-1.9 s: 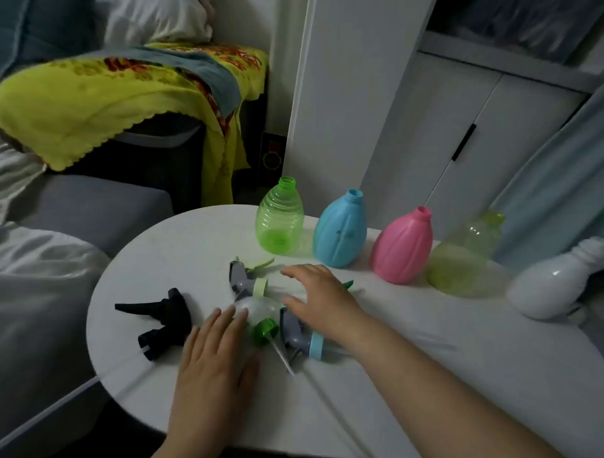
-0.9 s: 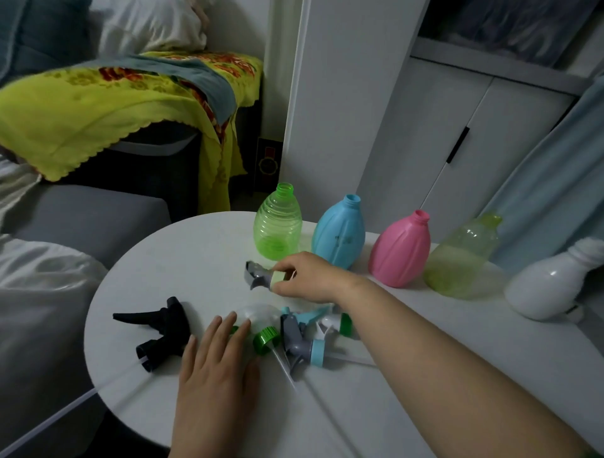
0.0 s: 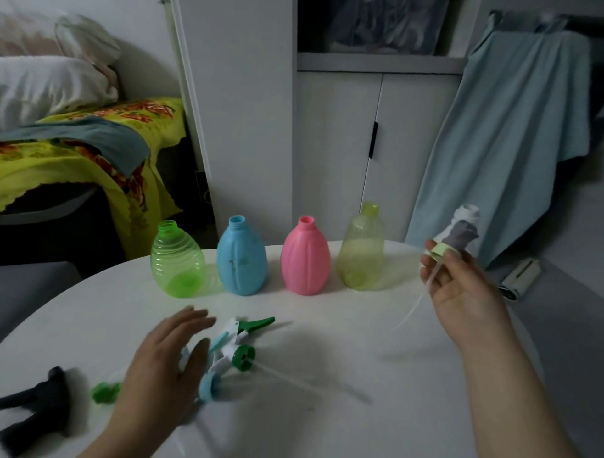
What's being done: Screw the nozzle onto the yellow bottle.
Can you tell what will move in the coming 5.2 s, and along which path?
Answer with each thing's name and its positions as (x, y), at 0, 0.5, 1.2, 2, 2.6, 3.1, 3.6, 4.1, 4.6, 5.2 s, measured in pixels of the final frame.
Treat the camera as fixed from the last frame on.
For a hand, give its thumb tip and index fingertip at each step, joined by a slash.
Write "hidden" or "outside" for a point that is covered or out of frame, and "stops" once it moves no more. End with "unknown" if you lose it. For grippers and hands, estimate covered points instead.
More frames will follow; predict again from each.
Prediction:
translucent yellow bottle: (362, 249) (362, 249) (360, 285) (338, 335) (337, 333) (337, 333) (338, 334) (333, 333) (331, 336) (330, 338)
grey nozzle with pale yellow collar: (458, 237) (505, 261) (557, 255) (541, 123) (389, 179) (349, 252) (342, 259) (347, 260) (351, 263) (352, 262)
left hand: (209, 339)/(218, 325) (369, 231)/(338, 206) (373, 280)/(349, 245) (354, 344)/(326, 297) (353, 344)/(323, 302) (352, 344)/(323, 303) (353, 346)/(323, 303) (352, 348)/(326, 305) (350, 349)/(325, 302) (348, 356)/(327, 306)
right hand: (439, 250)/(438, 244) (486, 264)/(483, 257) (554, 252)/(536, 252) (490, 128)/(491, 136) (358, 218)/(365, 190) (337, 294)/(331, 266) (333, 298)/(330, 270) (337, 295)/(334, 276) (319, 291)/(327, 286) (318, 286)/(331, 275)

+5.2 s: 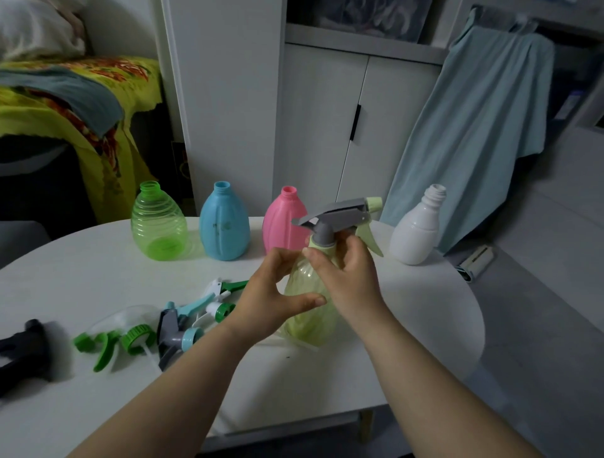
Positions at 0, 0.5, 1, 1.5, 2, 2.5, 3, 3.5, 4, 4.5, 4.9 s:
translucent yellow bottle: (310, 293) (310, 292) (312, 293) (313, 291) (313, 292) (314, 292) (315, 293) (320, 299) (332, 290) (358, 240) (346, 225)
grey nozzle with pale yellow collar: (335, 219) (335, 221) (334, 222) (334, 221) (334, 221) (334, 222) (335, 224) (334, 221) (361, 223) (397, 169) (370, 162)
left hand: (326, 304)/(308, 263) (324, 305)/(308, 264) (323, 305)/(307, 265) (322, 304)/(306, 265) (323, 305)/(308, 263) (324, 305)/(308, 263) (327, 302)/(308, 258) (323, 312)/(315, 263) (350, 308)/(315, 254) (295, 331)/(298, 328) (295, 322)/(298, 334)
right hand: (302, 244)/(315, 233) (304, 256)/(308, 238) (307, 254)/(310, 233) (317, 258)/(309, 233) (313, 251)/(309, 232) (318, 259)/(310, 232) (311, 254)/(314, 239) (314, 251)/(315, 238) (320, 245)/(337, 234) (365, 185)/(371, 178) (347, 182)/(351, 174)

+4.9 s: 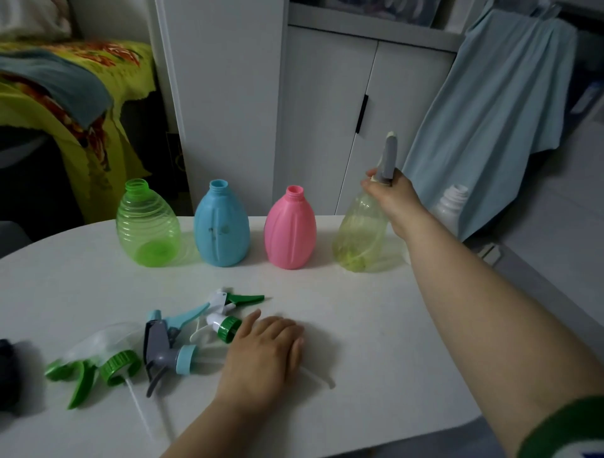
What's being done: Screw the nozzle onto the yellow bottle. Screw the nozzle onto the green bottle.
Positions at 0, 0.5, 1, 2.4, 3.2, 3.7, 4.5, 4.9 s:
ribbed green bottle: (148, 225) (148, 225) (148, 225) (148, 225) (148, 225) (152, 231) (125, 274) (136, 273)
white nozzle with dark green trigger: (219, 309) (219, 309) (219, 309) (208, 267) (285, 177) (274, 177) (161, 109) (124, 188)
left hand: (303, 343)/(305, 354) (302, 342)/(305, 349) (270, 328)/(280, 305) (154, 400)/(175, 388) (146, 239)/(90, 207) (164, 232)/(121, 197) (136, 288)/(98, 236) (146, 287)/(112, 232)
right hand: (360, 180)/(364, 171) (344, 199)/(362, 185) (373, 180)/(392, 170) (203, 284)/(207, 289) (262, 197)/(262, 191) (259, 182)/(257, 181) (140, 125)/(137, 121) (105, 222)/(100, 204)

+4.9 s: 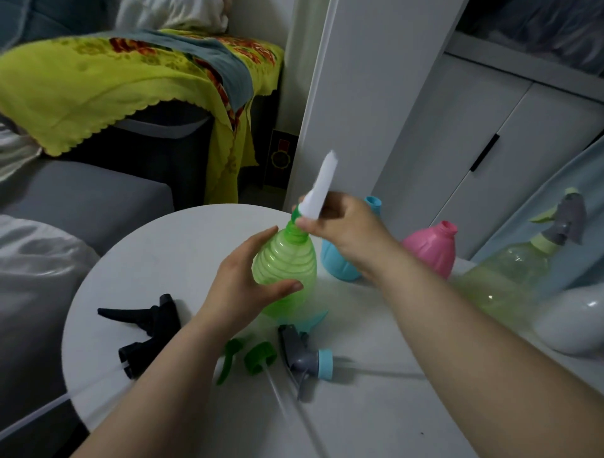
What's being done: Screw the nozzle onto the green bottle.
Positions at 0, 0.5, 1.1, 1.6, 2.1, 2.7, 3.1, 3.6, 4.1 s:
left hand: (300, 286)/(279, 225) (311, 282)/(280, 229) (312, 281)/(279, 230) (311, 280)/(279, 233) (311, 282)/(281, 230) (299, 279)/(285, 225) (303, 282)/(285, 230) stops
right hand: (292, 218)/(291, 201) (284, 229)/(300, 212) (296, 230)/(303, 216) (277, 227)/(304, 207) (282, 230)/(306, 212) (294, 224)/(298, 217) (285, 227)/(298, 207) (285, 231)/(312, 212) (289, 230)/(315, 213)

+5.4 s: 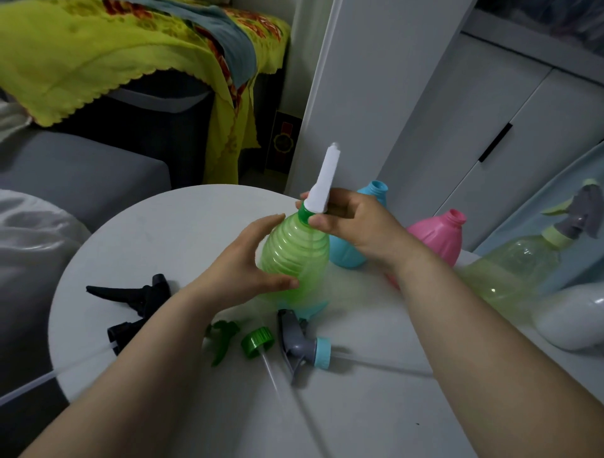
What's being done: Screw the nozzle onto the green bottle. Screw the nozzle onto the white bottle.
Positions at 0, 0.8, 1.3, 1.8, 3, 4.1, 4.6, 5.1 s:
ribbed green bottle: (295, 258) (293, 257) (296, 207) (297, 212) (295, 216) stops
white nozzle with dark green trigger: (322, 183) (325, 183) (345, 144) (322, 145) (316, 149) stops
clear nozzle with bright green trigger: (244, 326) (244, 326) (244, 326) (244, 326) (253, 323) outside outside outside
left hand: (296, 279)/(286, 212) (300, 285)/(286, 220) (273, 250)/(255, 202) (260, 252)/(256, 223) (234, 265)/(241, 254) (414, 309)/(424, 302) outside outside
right hand: (304, 219)/(296, 196) (300, 210)/(306, 190) (314, 168)/(319, 158) (301, 170)/(306, 156) (251, 333)/(272, 325) outside outside outside

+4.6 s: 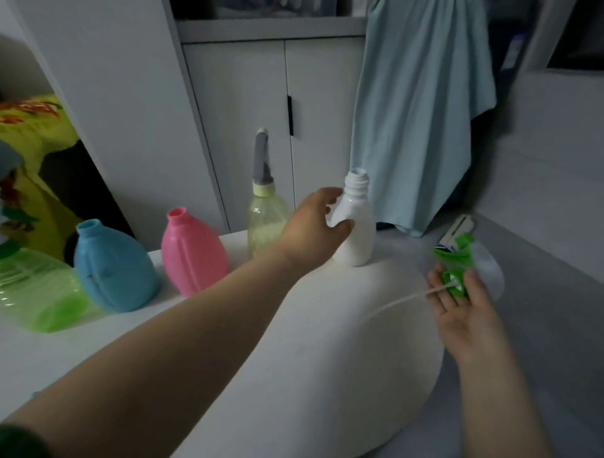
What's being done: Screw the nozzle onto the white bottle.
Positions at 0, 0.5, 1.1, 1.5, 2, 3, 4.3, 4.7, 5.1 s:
white bottle: (355, 224) (355, 227) (319, 284) (322, 282) (323, 289) (323, 287) (322, 291) stops
clear nozzle with bright green trigger: (470, 263) (501, 271) (515, 244) (508, 118) (319, 188) (317, 192) stops
left hand: (350, 216)/(339, 186) (374, 198)/(352, 181) (334, 260)/(315, 241) (334, 261)/(313, 243) (330, 270)/(315, 248) stops
right hand: (461, 267)/(453, 263) (490, 271)/(480, 263) (512, 240)/(494, 231) (468, 130)/(468, 125) (303, 224)/(298, 206) (308, 224)/(310, 198) (296, 230)/(316, 203) (295, 235)/(325, 217) (295, 229)/(317, 207)

